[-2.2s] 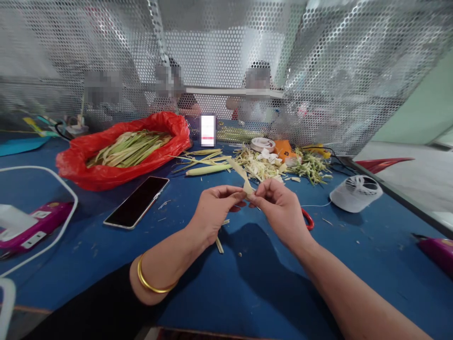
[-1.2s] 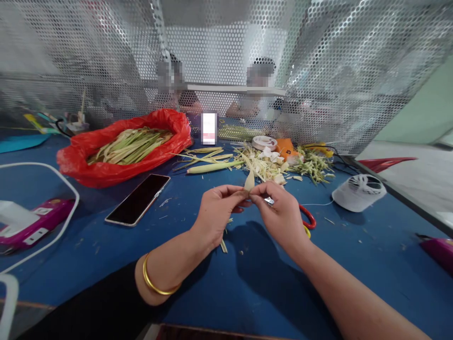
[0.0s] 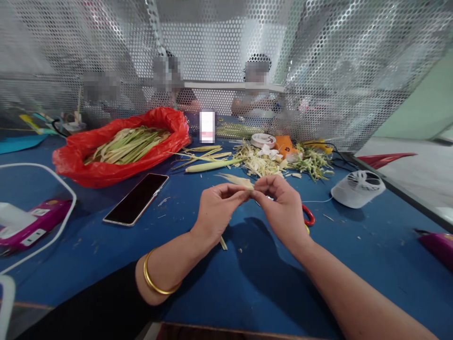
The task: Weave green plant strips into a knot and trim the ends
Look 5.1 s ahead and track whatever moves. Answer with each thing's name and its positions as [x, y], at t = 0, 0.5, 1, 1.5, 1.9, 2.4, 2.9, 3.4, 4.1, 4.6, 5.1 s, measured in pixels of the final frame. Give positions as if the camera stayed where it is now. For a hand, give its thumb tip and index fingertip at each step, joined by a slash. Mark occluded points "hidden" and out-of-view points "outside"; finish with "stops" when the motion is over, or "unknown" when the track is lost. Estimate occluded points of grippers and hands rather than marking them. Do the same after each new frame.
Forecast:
pale green leaf strip: [243, 183] [243, 181] [249, 182] [255, 184] [248, 185] [246, 202] [248, 199] [250, 183] [243, 195] [252, 184] [244, 197]
left hand: [252, 191]/[249, 191] [246, 186]/[244, 190] [248, 188]/[245, 189] [252, 193]/[250, 190] [248, 189]/[246, 191] [246, 194]/[246, 196] [250, 192]/[248, 193] [248, 191]/[250, 196] [249, 191]/[249, 199] [255, 193]/[254, 200] [252, 197]/[252, 205]
right hand: [252, 191]/[256, 188] [251, 192]/[246, 194] [253, 191]/[249, 195] [252, 190]/[255, 178] [250, 192]/[249, 190] [254, 192]/[249, 194] [250, 191]/[248, 195] [252, 189]/[251, 193] [251, 191]/[245, 193] [255, 188]/[253, 194] [253, 190]/[249, 197]

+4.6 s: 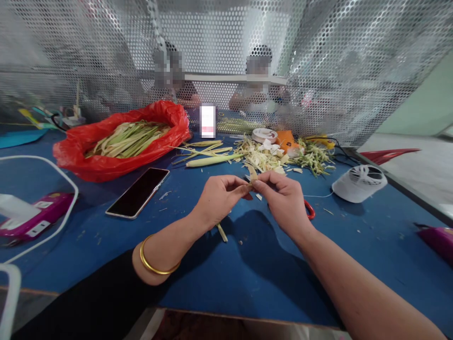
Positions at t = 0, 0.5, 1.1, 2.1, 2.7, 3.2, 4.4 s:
pale green leaf strip: [253, 178] [245, 190] [239, 189] [253, 178] [253, 181] [254, 186] [231, 163]
red and yellow handled scissors: [306, 209] [306, 209] [306, 209] [306, 209] [306, 209] [306, 209] [269, 198]
left hand: [255, 186]/[254, 193] [252, 189]/[252, 198] [249, 188]/[249, 194] [256, 185]/[255, 190] [249, 183]/[248, 184] [247, 191]/[249, 191] [228, 168]/[227, 169]
right hand: [255, 181]/[254, 187] [253, 183]/[249, 190] [251, 184]/[245, 187] [254, 182]/[253, 186] [251, 182]/[249, 187] [249, 186]/[249, 191] [289, 206]/[273, 188]

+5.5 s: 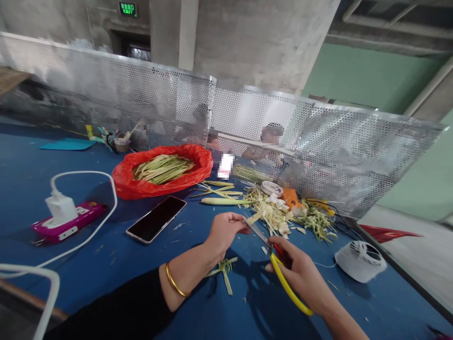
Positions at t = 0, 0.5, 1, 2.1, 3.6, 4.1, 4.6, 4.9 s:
pale green leaf strip: [251, 220] [244, 223] [239, 210] [257, 226] [261, 235] [261, 226] [290, 241] [306, 256]
red and yellow handled scissors: [275, 253] [277, 250] [265, 265] [260, 268] stops
thin white string: [325, 265] [325, 265] [325, 265] [325, 265] [325, 265] [318, 258] [316, 249] [315, 267]
left hand: [248, 222]/[248, 221] [243, 216]/[242, 215] [238, 206]/[240, 207] [262, 225]/[256, 227] [267, 238]/[260, 243] [267, 227]/[259, 232] [292, 238]/[290, 244] [311, 253]/[310, 259]
right hand: [269, 263]/[267, 244] [270, 255]/[270, 241] [267, 272]/[267, 263] [255, 228]/[254, 232] [262, 237]/[260, 238] [309, 247]/[307, 240] [310, 246]/[309, 242] [318, 269]/[311, 273]

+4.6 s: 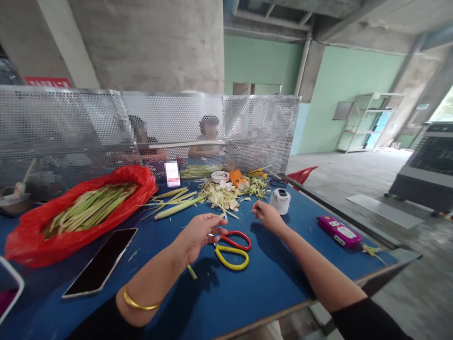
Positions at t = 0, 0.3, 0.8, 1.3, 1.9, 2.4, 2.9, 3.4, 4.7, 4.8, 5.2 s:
pale green leaf strip: [224, 218] [241, 222] [237, 222] [203, 209] [207, 212] [208, 212] [185, 211] [188, 226] [199, 235] stops
red and yellow handled scissors: [223, 246] [223, 246] [223, 246] [223, 243] [291, 246] [266, 226] [275, 238] [267, 237] stops
thin white string: [253, 212] [246, 226] [250, 216] [216, 212] hidden hidden [188, 241] hidden [190, 224] stops
left hand: [223, 216]/[224, 221] [244, 218]/[244, 223] [236, 223]/[237, 227] [204, 213]/[205, 214] [207, 214]/[208, 216] [208, 216]/[209, 217] [186, 209]/[187, 213] [190, 226]/[186, 233] [200, 234]/[201, 239] [200, 234]/[200, 238] [199, 234]/[197, 237]
right hand: [251, 212]/[250, 209] [252, 226]/[249, 231] [251, 255]/[248, 252] [241, 255]/[231, 242] [286, 252]/[279, 244] [254, 222]/[256, 228] [277, 243]/[276, 233] [188, 232]/[186, 226] [199, 234]/[198, 238] stops

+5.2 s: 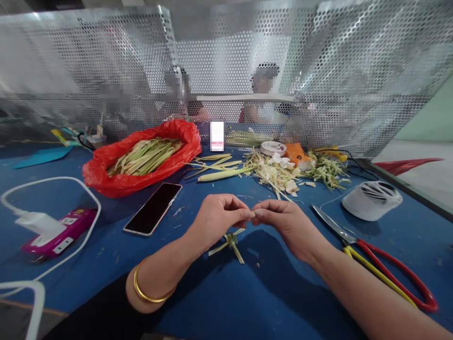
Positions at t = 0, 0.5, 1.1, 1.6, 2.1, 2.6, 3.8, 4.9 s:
pale green leaf strip: [253, 214] [253, 207] [255, 205] [265, 192] [259, 202] [258, 202] [252, 212] [256, 214]
cross-shaped woven leaf knot: [231, 239] [231, 239] [230, 237] [239, 209] [240, 200] [247, 203] [251, 211] [253, 214]
thin white string: [244, 196] [251, 200] [248, 196] [272, 222] [268, 224] [272, 225] hidden [234, 196]
left hand: [254, 213]/[250, 215] [248, 201]/[246, 207] [253, 224]/[243, 222] [246, 210]/[242, 209] [242, 198]/[242, 196] [238, 187]/[244, 201] [254, 210]/[256, 209] [257, 214]/[261, 214]
right hand: [253, 213]/[251, 216] [256, 207]/[256, 214] [258, 204]/[258, 210] [268, 193]/[267, 199] [263, 201]/[264, 209] [262, 201]/[260, 206] [258, 210]/[255, 214] [256, 210]/[258, 216]

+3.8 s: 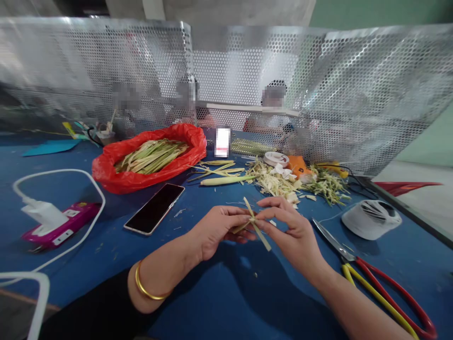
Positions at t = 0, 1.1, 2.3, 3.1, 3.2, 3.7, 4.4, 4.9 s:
left hand: [256, 218]/[259, 217] [260, 222]/[263, 222] [260, 230]/[261, 234] [263, 221]/[262, 219] [263, 220]/[261, 219] [260, 223]/[258, 223] [258, 218]/[256, 221] [261, 222]/[258, 226]
right hand: [260, 219]/[258, 222] [259, 218]/[260, 224] [259, 223]/[259, 216] [261, 214]/[265, 207] [261, 215]/[263, 207] [259, 219]/[255, 210] [263, 223]/[257, 227] [261, 222]/[255, 229]

